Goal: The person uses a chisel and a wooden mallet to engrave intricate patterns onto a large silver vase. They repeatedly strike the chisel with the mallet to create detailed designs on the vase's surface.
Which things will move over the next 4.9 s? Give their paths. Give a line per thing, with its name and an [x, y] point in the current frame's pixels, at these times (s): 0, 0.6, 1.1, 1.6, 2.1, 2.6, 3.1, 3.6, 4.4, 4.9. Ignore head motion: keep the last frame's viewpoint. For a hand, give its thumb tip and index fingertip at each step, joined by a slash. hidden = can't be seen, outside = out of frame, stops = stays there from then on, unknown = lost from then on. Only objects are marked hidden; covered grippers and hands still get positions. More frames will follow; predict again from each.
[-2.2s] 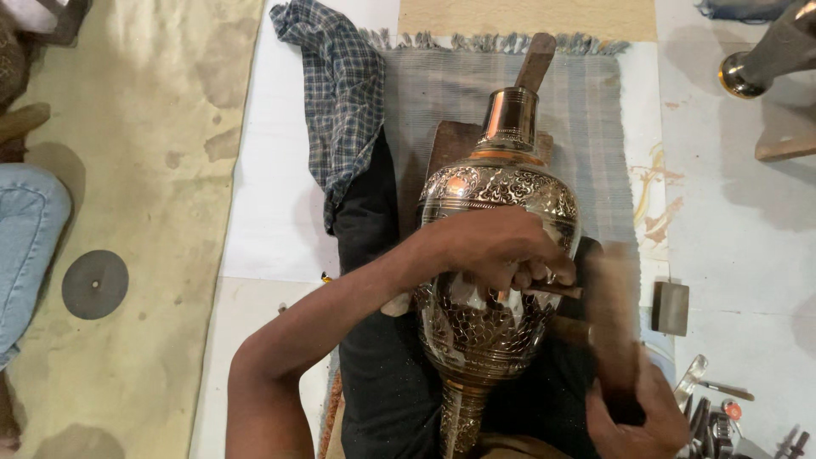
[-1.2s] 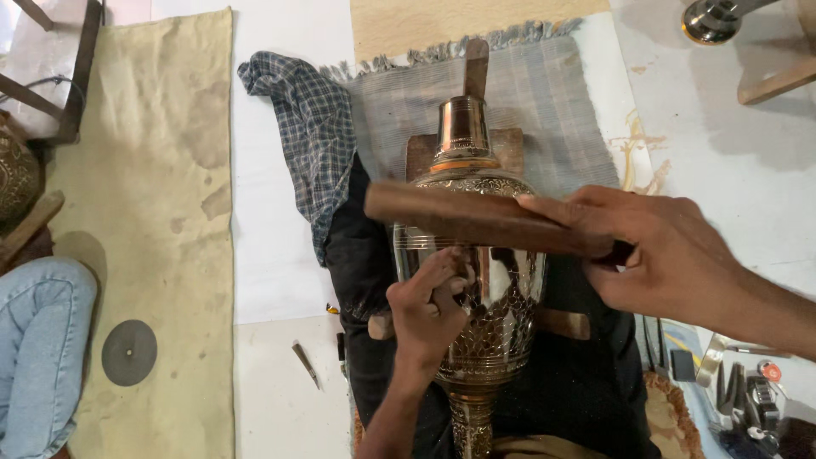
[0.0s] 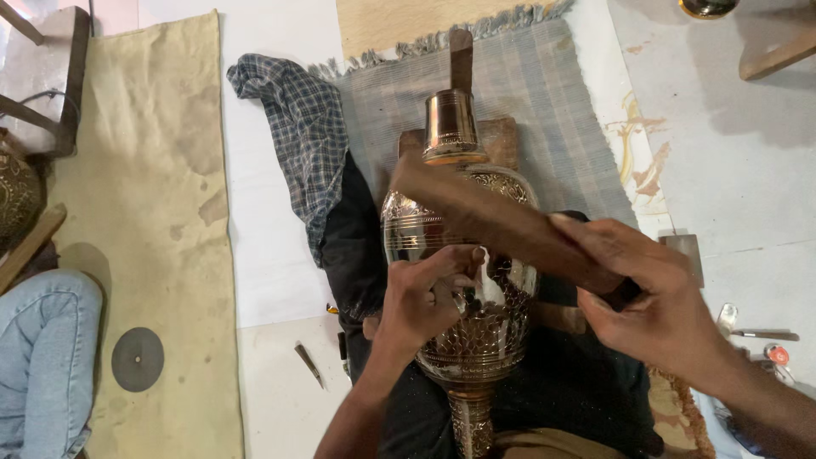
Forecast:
wooden mallet: [513, 232] [579, 286] [582, 316] [641, 330] [622, 288] [493, 185] [457, 227] [523, 217] [591, 265] [494, 218]
small engraving chisel: [474, 259] [493, 272] [491, 248] [514, 270] [509, 260] [449, 239] [438, 265] [456, 243] [494, 256] [443, 249]
left hand: [447, 273]/[474, 256] [460, 280]/[495, 264] [467, 258]/[500, 233] [485, 269]/[527, 261] [476, 262]/[518, 251] [439, 255]/[443, 225] [432, 260]/[432, 250] [436, 259]/[450, 225] [468, 267]/[498, 246] [427, 254]/[442, 235]
right hand: [576, 285]/[547, 210] [600, 337]/[627, 282] [578, 394]/[602, 333] [589, 384]/[623, 339] [598, 362]/[621, 301] [590, 245]/[527, 171] [585, 236]/[474, 199] [616, 275]/[549, 208] [613, 322]/[634, 256] [597, 255]/[528, 180]

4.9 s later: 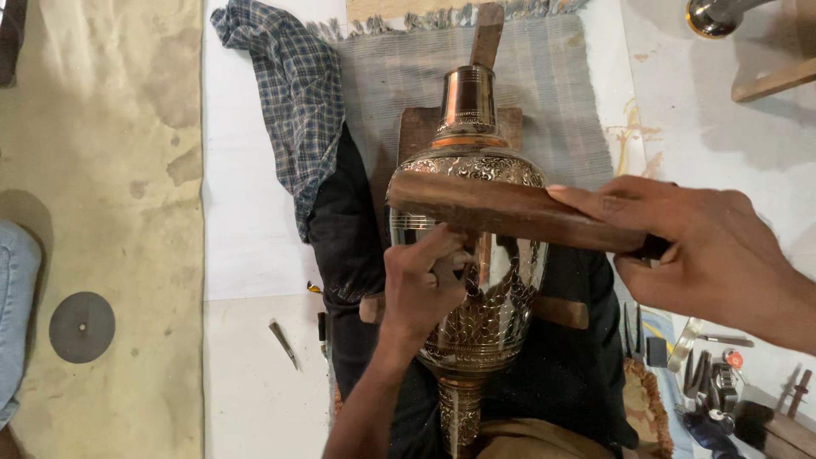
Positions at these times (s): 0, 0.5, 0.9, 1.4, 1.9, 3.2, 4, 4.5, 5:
wooden mallet: [523, 214] [442, 200] [470, 226] [499, 214] [675, 266] [559, 212] [457, 241] [448, 201] [531, 249]
small engraving chisel: [464, 241] [443, 255] [444, 260] [459, 244] [508, 269] [483, 238] [441, 275] [445, 257] [481, 271]
left hand: [446, 244]/[465, 226] [431, 267]/[432, 240] [439, 261]/[435, 245] [451, 251]/[465, 246] [473, 268]/[518, 262] [452, 252]/[479, 226] [436, 260]/[440, 250] [439, 270]/[444, 249] [464, 265]/[481, 260]
right hand: [622, 262]/[567, 180] [605, 243]/[491, 177] [606, 245]/[472, 194] [600, 257]/[531, 181] [622, 338]/[646, 290] [650, 281]/[600, 209] [557, 262]/[449, 201] [613, 244]/[501, 182] [621, 299]/[585, 215]

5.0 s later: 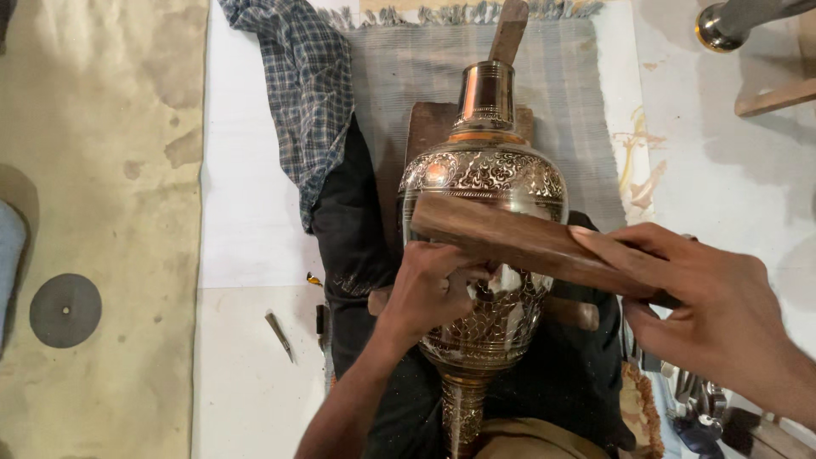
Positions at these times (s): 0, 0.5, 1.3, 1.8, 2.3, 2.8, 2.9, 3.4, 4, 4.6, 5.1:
wooden mallet: [538, 249] [679, 361] [580, 219] [492, 227] [469, 214] [464, 245] [421, 222] [461, 215] [616, 258] [623, 338] [490, 240]
small engraving chisel: [485, 269] [530, 300] [480, 244] [456, 262] [443, 263] [449, 266] [450, 267] [469, 268] [518, 272] [497, 247] [456, 266]
left hand: [467, 263]/[486, 258] [490, 283]/[543, 290] [462, 250]/[476, 231] [452, 260]/[465, 250] [448, 266]/[440, 249] [444, 271]/[442, 258] [443, 273]/[436, 258] [452, 264]/[465, 256] [476, 282]/[517, 263] [491, 251]/[503, 229] [446, 275]/[445, 248]
right hand: [624, 300]/[594, 217] [607, 384]/[620, 352] [605, 296]/[624, 215] [631, 259]/[525, 187] [620, 245]/[507, 189] [587, 268]/[457, 206] [575, 263]/[447, 191] [572, 277]/[512, 207] [620, 336]/[625, 272] [596, 389]/[616, 344] [564, 303]/[549, 227]

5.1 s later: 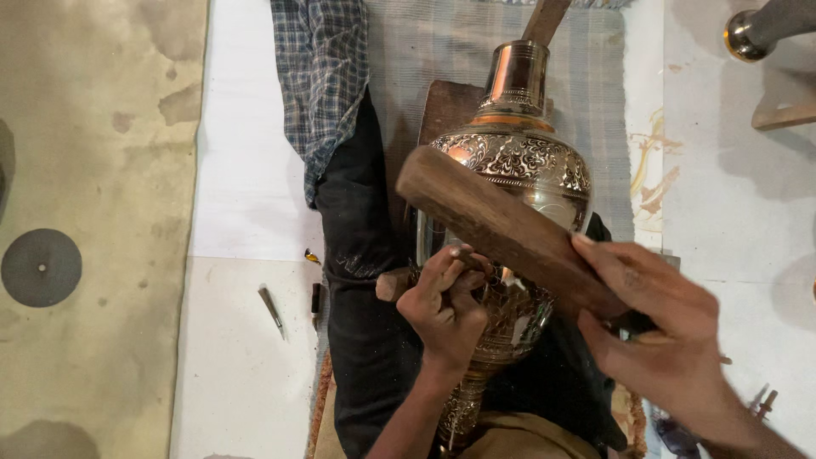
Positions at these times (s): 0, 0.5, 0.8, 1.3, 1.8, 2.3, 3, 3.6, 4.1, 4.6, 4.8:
wooden mallet: [513, 238] [461, 239] [556, 183] [610, 345] [587, 339] [605, 366] [575, 272] [485, 238] [584, 275] [682, 432] [590, 359]
small engraving chisel: [469, 260] [466, 276] [431, 254] [519, 257] [545, 299] [545, 313] [472, 263] [481, 273] [528, 273] [541, 318] [546, 315]
left hand: [456, 268]/[462, 241] [459, 278]/[461, 244] [444, 263]/[427, 246] [485, 260]/[527, 241] [507, 279]/[552, 291] [510, 289]/[550, 304] [460, 258]/[470, 245] [454, 264]/[472, 256] [479, 274]/[533, 260] [505, 293]/[549, 304] [517, 289]/[553, 311]
right hand: [580, 311]/[580, 233] [597, 283]/[488, 207] [593, 273]/[613, 182] [552, 398]/[571, 388] [538, 393]/[556, 379] [557, 385]/[572, 387] [561, 351]/[582, 320] [635, 297]/[614, 261] [596, 345]/[599, 318] [573, 387]/[598, 376] [554, 383]/[576, 376]

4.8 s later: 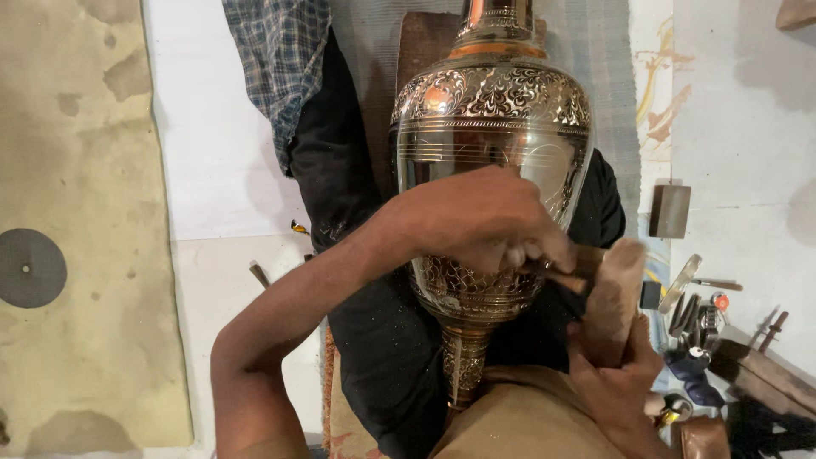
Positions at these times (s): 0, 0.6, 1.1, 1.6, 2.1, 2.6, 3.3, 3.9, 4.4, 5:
wooden mallet: [612, 306] [665, 317] [621, 285] [561, 217] [473, 230] [522, 229] [557, 292] [579, 299] [557, 301] [564, 268]
small engraving chisel: [557, 277] [559, 268] [555, 258] [472, 233] hidden hidden [527, 261] [556, 228] [551, 257] [518, 238]
left hand: [524, 252]/[565, 271] [517, 242]/[577, 255] [487, 243]/[557, 241] [455, 242]/[459, 213] [443, 248]/[452, 234] [465, 240]/[493, 231] [484, 246]/[551, 255] [505, 229]/[562, 206] [500, 237]/[577, 246] [491, 238]/[545, 228]
right hand: [575, 335]/[598, 325] [571, 338]/[589, 332] [605, 332]/[614, 301] [590, 296]/[606, 268] [632, 268]/[593, 193] [639, 295]/[633, 262] [562, 346]/[579, 330] [530, 350]/[543, 336] [542, 352]/[564, 344] [615, 325]/[615, 288]

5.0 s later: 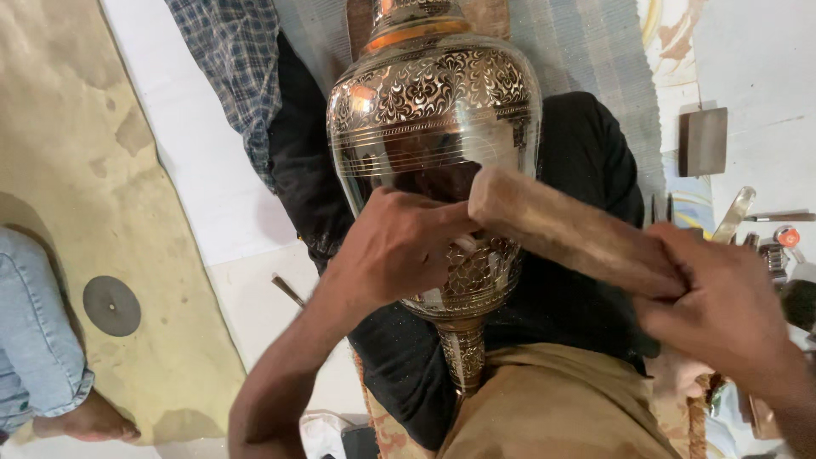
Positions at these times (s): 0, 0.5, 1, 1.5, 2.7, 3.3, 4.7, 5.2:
wooden mallet: [574, 236] [494, 198] [423, 242] [445, 201] [589, 258] [578, 269] [472, 233] [420, 217]
small engraving chisel: [472, 235] [427, 243] hidden hidden [513, 225] [513, 243] hidden hidden
left hand: [446, 238]/[497, 220] [413, 251]/[395, 227] [417, 270]/[413, 257] [427, 240]/[440, 237] [448, 222]/[524, 202] [456, 222]/[528, 221] [432, 251]/[406, 244] [426, 251]/[439, 241]
right hand: [641, 296]/[638, 252] [666, 259]/[637, 205] [614, 261]/[562, 173] [621, 254]/[603, 199] [565, 317]/[578, 297] [588, 312]/[606, 300] [532, 233]/[464, 136] [611, 240]/[586, 188]

